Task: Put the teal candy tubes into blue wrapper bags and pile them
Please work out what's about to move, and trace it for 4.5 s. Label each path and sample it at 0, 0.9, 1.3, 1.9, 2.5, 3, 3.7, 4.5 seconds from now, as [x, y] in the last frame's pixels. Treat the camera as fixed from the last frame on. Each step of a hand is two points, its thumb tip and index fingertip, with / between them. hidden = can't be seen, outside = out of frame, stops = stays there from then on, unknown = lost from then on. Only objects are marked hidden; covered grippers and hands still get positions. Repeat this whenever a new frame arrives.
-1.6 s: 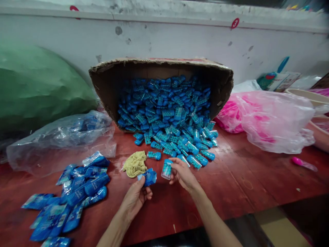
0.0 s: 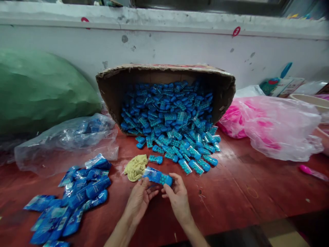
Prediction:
teal candy tube: [164, 180] [159, 188] [159, 187] hidden hidden hidden hidden hidden
blue wrapper bag: [154, 176] [155, 183] [155, 184] [84, 183] hidden hidden hidden hidden
blue wrapper bag: hidden hidden hidden [145, 182] [145, 182] [145, 179] [137, 187] [139, 189]
left hand: [151, 177]/[151, 178] [157, 184]/[159, 182] [160, 185]/[162, 187] [78, 188]/[93, 181] [136, 165]/[138, 159] [143, 181]/[139, 177] [136, 186]/[134, 188] [138, 183]/[138, 186]
right hand: [165, 184]/[168, 175] [162, 197]/[158, 174] [161, 191]/[158, 177] [147, 183]/[147, 171] [149, 179]/[148, 172] [152, 181]/[149, 178] [153, 180]/[152, 175] [157, 178]/[160, 167]

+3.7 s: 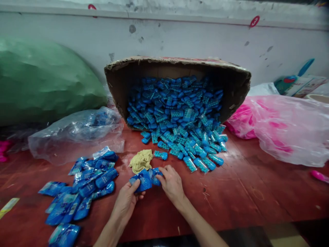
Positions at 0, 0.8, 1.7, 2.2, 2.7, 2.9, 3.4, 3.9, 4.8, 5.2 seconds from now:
teal candy tube: [160, 155] [160, 155] [160, 155] [162, 160] [168, 173] [167, 176] [165, 181] stops
blue wrapper bag: [142, 181] [144, 183] [154, 175] [153, 177] [153, 176] [153, 177] [153, 177] [154, 174] [160, 178] [160, 177]
left hand: [142, 180]/[140, 182] [144, 178]/[144, 180] [153, 168]/[153, 174] [146, 170]/[147, 177] [149, 169]/[150, 177] [149, 169]/[150, 177] [149, 169]/[151, 175] [154, 171]/[154, 171] [160, 178]/[163, 177] [163, 177]/[165, 178]
right hand: [158, 175]/[157, 170] [162, 173]/[165, 163] [160, 163]/[160, 175] [162, 165]/[162, 159] [166, 179]/[164, 167] [166, 183]/[163, 170] [164, 189]/[160, 175] [163, 183]/[159, 174] [158, 196]/[161, 173] [161, 192]/[162, 175]

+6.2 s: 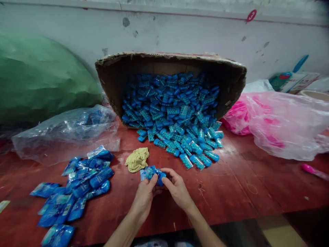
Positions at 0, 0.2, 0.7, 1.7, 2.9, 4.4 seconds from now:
left hand: [159, 174]/[160, 175] [154, 172]/[153, 168] [153, 169]/[154, 170] [157, 173]/[158, 173] [157, 173]/[157, 173] [151, 171]/[155, 176]
right hand: [163, 178]/[160, 171] [161, 179]/[160, 174] [161, 180]/[161, 173] [162, 179]/[161, 171] [158, 187]/[157, 178] [160, 186]/[160, 175]

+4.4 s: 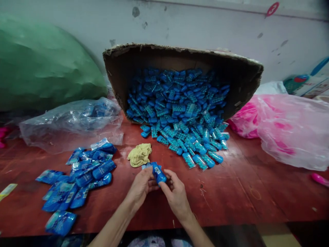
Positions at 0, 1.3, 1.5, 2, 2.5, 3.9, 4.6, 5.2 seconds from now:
teal candy tube: [160, 177] [162, 182] stops
blue wrapper bag: [158, 172] [158, 176] [158, 175] [158, 175] [155, 179] [160, 178] stops
left hand: [154, 168]/[156, 173] [158, 176]/[160, 170] [157, 174]/[160, 167] [158, 173]/[160, 168] [161, 176]/[161, 178] [165, 179]/[165, 180] [166, 181]/[165, 186] [162, 180]/[165, 180]
right hand: [161, 183]/[162, 172] [165, 189]/[165, 171] [164, 188]/[164, 171] [165, 186]/[165, 171] [164, 188]/[164, 173] [166, 188]/[165, 174] [168, 183]/[164, 179] [166, 184]/[164, 175]

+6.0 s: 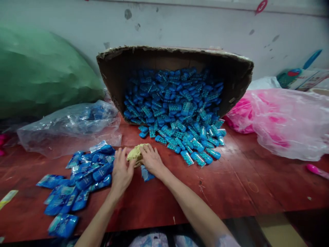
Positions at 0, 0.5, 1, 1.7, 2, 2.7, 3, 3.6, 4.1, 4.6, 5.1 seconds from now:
blue wrapper bag: [131, 162] [118, 154] stops
teal candy tube: [187, 158] [187, 158] [187, 158] [187, 158] [187, 158] [177, 163] [176, 163] [169, 166] [167, 172] [160, 173] [162, 182]
blue wrapper bag: [147, 173] [148, 169] [153, 170] [156, 171] [157, 172] [155, 168] [154, 169] [153, 168] [152, 169] [153, 168] [159, 174]
left hand: [134, 160]/[127, 148] [140, 152]/[137, 145] [156, 173]/[156, 172] [160, 165]/[160, 168] [163, 170]/[162, 174] [153, 167]/[154, 171] [151, 167]/[152, 169] [151, 166]/[151, 169] [151, 165]/[154, 167] [155, 166]/[157, 168] [159, 175]/[164, 170]
right hand: [140, 159]/[139, 148] [156, 174]/[154, 172] [159, 176]/[157, 166] [163, 166]/[162, 172] [164, 167]/[164, 178] [174, 161]/[175, 155] [177, 158]/[179, 154] [174, 162]/[174, 162] [170, 168]/[172, 166] [162, 177]/[162, 171] [166, 185]/[164, 166]

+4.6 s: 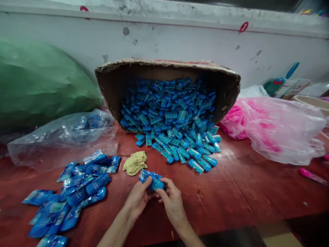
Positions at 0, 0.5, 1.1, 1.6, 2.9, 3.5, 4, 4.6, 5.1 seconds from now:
teal candy tube: [157, 184] [159, 193] [162, 192] [161, 189] hidden hidden hidden hidden hidden
blue wrapper bag: [150, 179] [155, 185] [155, 186] [155, 184] [105, 179] stops
blue wrapper bag: hidden [145, 179] [145, 179] [145, 179] [148, 178] [147, 182] [150, 180] [152, 181] [140, 183]
left hand: [152, 176]/[154, 179] [156, 186]/[161, 181] [161, 188]/[163, 188] [161, 188]/[163, 186] [144, 178]/[141, 177] [149, 180]/[149, 182] [141, 173]/[141, 169] [140, 169]/[137, 162] [145, 181]/[145, 183]
right hand: [160, 188]/[159, 181] [163, 196]/[161, 176] [166, 194]/[164, 177] [165, 191]/[161, 177] [158, 177]/[158, 180] [152, 182]/[154, 186] [156, 179]/[157, 185] [161, 178]/[163, 183] [145, 181]/[146, 188]

